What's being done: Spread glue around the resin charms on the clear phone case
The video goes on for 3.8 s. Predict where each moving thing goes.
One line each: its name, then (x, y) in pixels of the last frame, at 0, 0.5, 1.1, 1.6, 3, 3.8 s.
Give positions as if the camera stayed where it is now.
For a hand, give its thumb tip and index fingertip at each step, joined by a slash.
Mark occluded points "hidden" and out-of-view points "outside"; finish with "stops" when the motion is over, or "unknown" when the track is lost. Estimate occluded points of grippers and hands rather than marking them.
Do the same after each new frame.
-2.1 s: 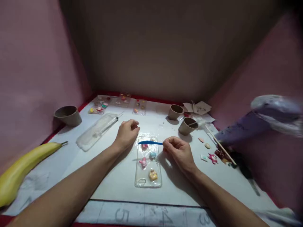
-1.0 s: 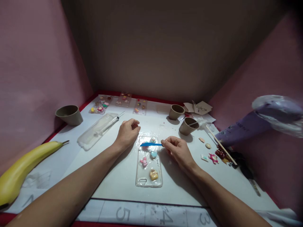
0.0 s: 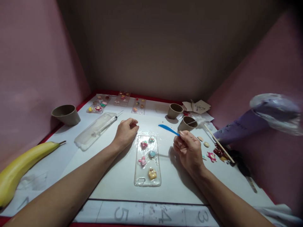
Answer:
blue plastic spatula: (170, 130) (188, 122) (179, 127) hidden (180, 128) (178, 128)
left hand: (138, 126)/(139, 124) (137, 120)/(137, 118) (90, 90)/(84, 82) (108, 150)/(111, 146) (103, 149)/(115, 146) (93, 178)/(105, 178)
right hand: (180, 132)/(184, 139) (198, 127)/(194, 133) (193, 132)/(189, 136) unknown

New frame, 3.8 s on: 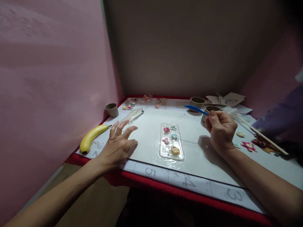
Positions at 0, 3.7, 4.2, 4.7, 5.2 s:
blue plastic spatula: (197, 110) hidden hidden (188, 113) (188, 114)
left hand: (130, 142)/(137, 146) (159, 111)/(155, 112) (159, 113)/(158, 114) (158, 111)/(158, 115) (161, 116)/(162, 117)

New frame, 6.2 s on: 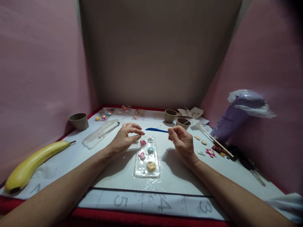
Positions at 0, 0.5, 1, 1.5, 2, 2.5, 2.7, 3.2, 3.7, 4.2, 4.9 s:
blue plastic spatula: (158, 130) (156, 132) (155, 133) (155, 136) (158, 131) (201, 100) (210, 110) (206, 122) stops
right hand: (169, 130)/(170, 134) (167, 131)/(168, 136) (167, 132)/(168, 137) (166, 133)/(167, 138) (169, 130)/(171, 136) (214, 101)/(211, 110) (222, 108)/(219, 115) (215, 122)/(214, 125) stops

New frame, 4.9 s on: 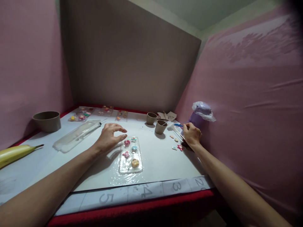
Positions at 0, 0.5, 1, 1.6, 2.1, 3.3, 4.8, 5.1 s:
blue plastic spatula: (179, 125) (178, 124) (179, 126) (177, 123) (176, 122) (177, 122) (143, 139) (138, 146)
left hand: (127, 135)/(126, 133) (127, 135)/(126, 133) (127, 135)/(126, 133) (127, 136)/(126, 134) (127, 136)/(126, 134) (127, 136)/(126, 134) (122, 131)/(121, 129) (120, 132)/(121, 131)
right hand: (184, 125)/(184, 127) (183, 124)/(183, 126) (185, 126)/(185, 127) (182, 123)/(182, 125) (181, 122)/(181, 124) (182, 124)/(184, 129) (152, 134)/(154, 140) (148, 141)/(150, 146)

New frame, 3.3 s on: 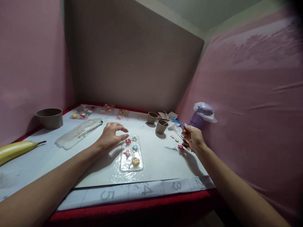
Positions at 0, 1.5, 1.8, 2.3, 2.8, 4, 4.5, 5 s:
blue plastic spatula: (178, 122) (144, 138) (139, 145) (139, 147) (138, 146) (140, 140) (141, 138) (141, 138)
left hand: (128, 135)/(127, 133) (123, 130)/(122, 128) (121, 130)/(122, 130) (121, 131)/(122, 131) (121, 131)/(122, 130) (119, 126)/(122, 124) (121, 123)/(123, 122) (121, 122)/(124, 122)
right hand: (183, 125)/(185, 129) (153, 134)/(155, 139) (149, 140)/(151, 145) (148, 142)/(150, 147) (148, 142)/(150, 147) (149, 139)/(151, 142) (151, 136)/(152, 140) (151, 136)/(152, 140)

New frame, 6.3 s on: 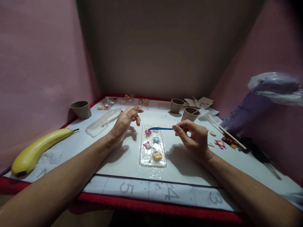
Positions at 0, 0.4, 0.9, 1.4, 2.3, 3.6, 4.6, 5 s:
left hand: (137, 106)/(144, 112) (137, 105)/(144, 111) (141, 107)/(139, 128) (144, 118)/(141, 119) (141, 116)/(141, 117) (141, 118)/(141, 109) (138, 108)/(141, 109) (137, 107)/(142, 110)

